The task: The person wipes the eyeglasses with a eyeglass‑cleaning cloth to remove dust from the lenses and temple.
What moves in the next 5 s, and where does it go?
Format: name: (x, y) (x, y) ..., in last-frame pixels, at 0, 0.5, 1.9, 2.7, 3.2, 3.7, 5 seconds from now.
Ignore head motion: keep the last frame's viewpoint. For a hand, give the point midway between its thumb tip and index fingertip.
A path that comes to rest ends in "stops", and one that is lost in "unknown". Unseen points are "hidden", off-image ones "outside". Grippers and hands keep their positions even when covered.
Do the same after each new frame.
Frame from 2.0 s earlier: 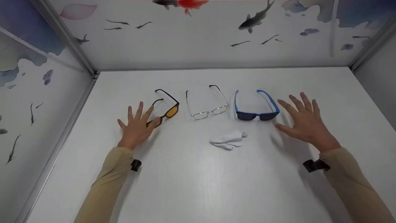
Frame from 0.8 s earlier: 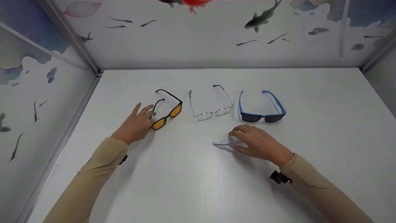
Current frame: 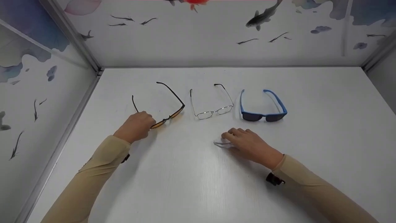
black-framed glasses with orange lenses: (168, 118) (176, 110) (242, 90) (245, 93) (243, 93) (245, 96) (242, 105)
white cleaning cloth: (226, 144) (226, 142) (251, 101) (252, 108) (245, 116) (240, 115) (262, 113)
left hand: (153, 128) (164, 127) (236, 118) (241, 122) (238, 123) (239, 126) (235, 132)
right hand: (230, 144) (233, 140) (254, 103) (254, 112) (248, 120) (245, 120) (265, 112)

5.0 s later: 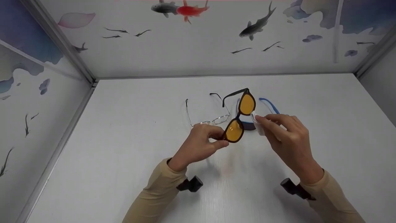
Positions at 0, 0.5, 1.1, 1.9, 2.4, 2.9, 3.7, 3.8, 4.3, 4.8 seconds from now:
black-framed glasses with orange lenses: (238, 116) (245, 126) (240, 127) (241, 131) (239, 129) (241, 130) (243, 133) (244, 133) (247, 138) (246, 136)
white cleaning cloth: (258, 124) (260, 103) (259, 111) (253, 108) (253, 120) (248, 126) (251, 125) (252, 127) (266, 126) (273, 127)
left hand: (232, 143) (233, 151) (228, 152) (229, 154) (228, 154) (230, 154) (232, 156) (232, 156) (233, 161) (232, 161)
right hand: (261, 122) (265, 109) (262, 115) (258, 113) (258, 123) (252, 130) (255, 130) (255, 133) (272, 127) (277, 128)

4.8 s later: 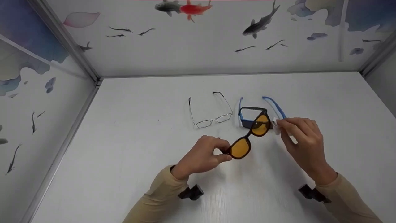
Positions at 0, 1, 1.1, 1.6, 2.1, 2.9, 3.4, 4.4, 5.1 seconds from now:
black-framed glasses with orange lenses: (249, 134) (243, 119) (242, 118) (227, 102) (224, 103) (229, 109) (235, 110) stops
white cleaning cloth: (276, 126) (252, 132) (251, 132) (254, 134) (251, 130) (232, 127) (224, 118) (221, 123) (222, 120)
left hand: (234, 159) (238, 146) (235, 143) (217, 123) (212, 121) (218, 126) (226, 131) stops
right hand: (280, 127) (255, 133) (253, 132) (259, 136) (249, 136) (237, 127) (229, 117) (227, 125) (226, 127)

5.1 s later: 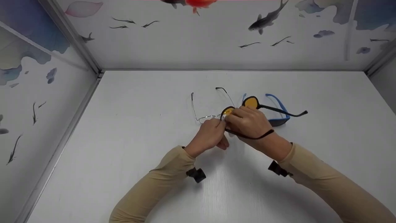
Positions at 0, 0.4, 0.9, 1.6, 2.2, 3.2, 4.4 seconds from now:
black-framed glasses with orange lenses: (239, 109) (240, 108) (240, 110) (240, 111) (239, 116) (237, 116) (241, 121)
white cleaning cloth: (225, 116) (233, 112) (232, 114) (233, 115) (231, 120) (245, 118) (253, 120)
left hand: (230, 127) (230, 131) (229, 130) (229, 133) (227, 135) (226, 138) (229, 142)
right hand: (230, 123) (237, 115) (235, 118) (239, 116) (235, 121) (249, 112) (257, 112)

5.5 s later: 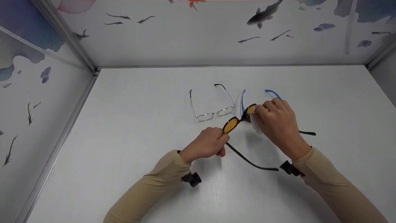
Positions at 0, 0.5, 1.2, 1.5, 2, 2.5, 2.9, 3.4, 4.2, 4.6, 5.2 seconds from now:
black-framed glasses with orange lenses: (241, 120) (241, 120) (244, 119) (244, 119) (234, 113) (225, 115) (217, 111) (215, 110) (232, 122) (229, 118) (214, 108)
white cleaning cloth: (256, 123) (251, 127) (253, 127) (259, 118) (266, 117) (279, 110) (274, 129) (274, 143) (265, 124) (262, 129) (265, 149)
left hand: (227, 142) (228, 142) (232, 143) (232, 143) (223, 136) (213, 137) (205, 130) (203, 130) (213, 140) (210, 137) (200, 126)
right hand: (258, 114) (254, 119) (256, 119) (263, 112) (271, 109) (285, 105) (277, 127) (281, 138) (268, 120) (268, 125) (269, 143)

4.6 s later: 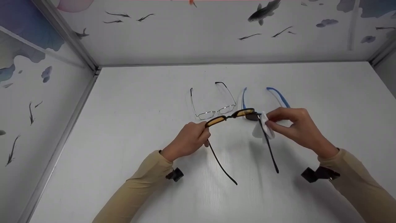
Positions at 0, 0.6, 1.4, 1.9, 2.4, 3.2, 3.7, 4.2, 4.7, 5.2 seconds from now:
black-framed glasses with orange lenses: (229, 116) (214, 106) (215, 108) (222, 115) (228, 120) (221, 114) (217, 110) (213, 106) (220, 105) (227, 106)
white cleaning cloth: (263, 128) (266, 148) (252, 149) (254, 141) (251, 128) (255, 151) (255, 153) (247, 158) (230, 157) (224, 150)
left hand: (210, 135) (200, 125) (200, 127) (204, 132) (207, 137) (203, 130) (200, 126) (197, 123) (201, 123) (208, 125)
right hand: (269, 123) (269, 141) (260, 144) (261, 134) (258, 122) (264, 150) (267, 156) (260, 157) (241, 155) (229, 149)

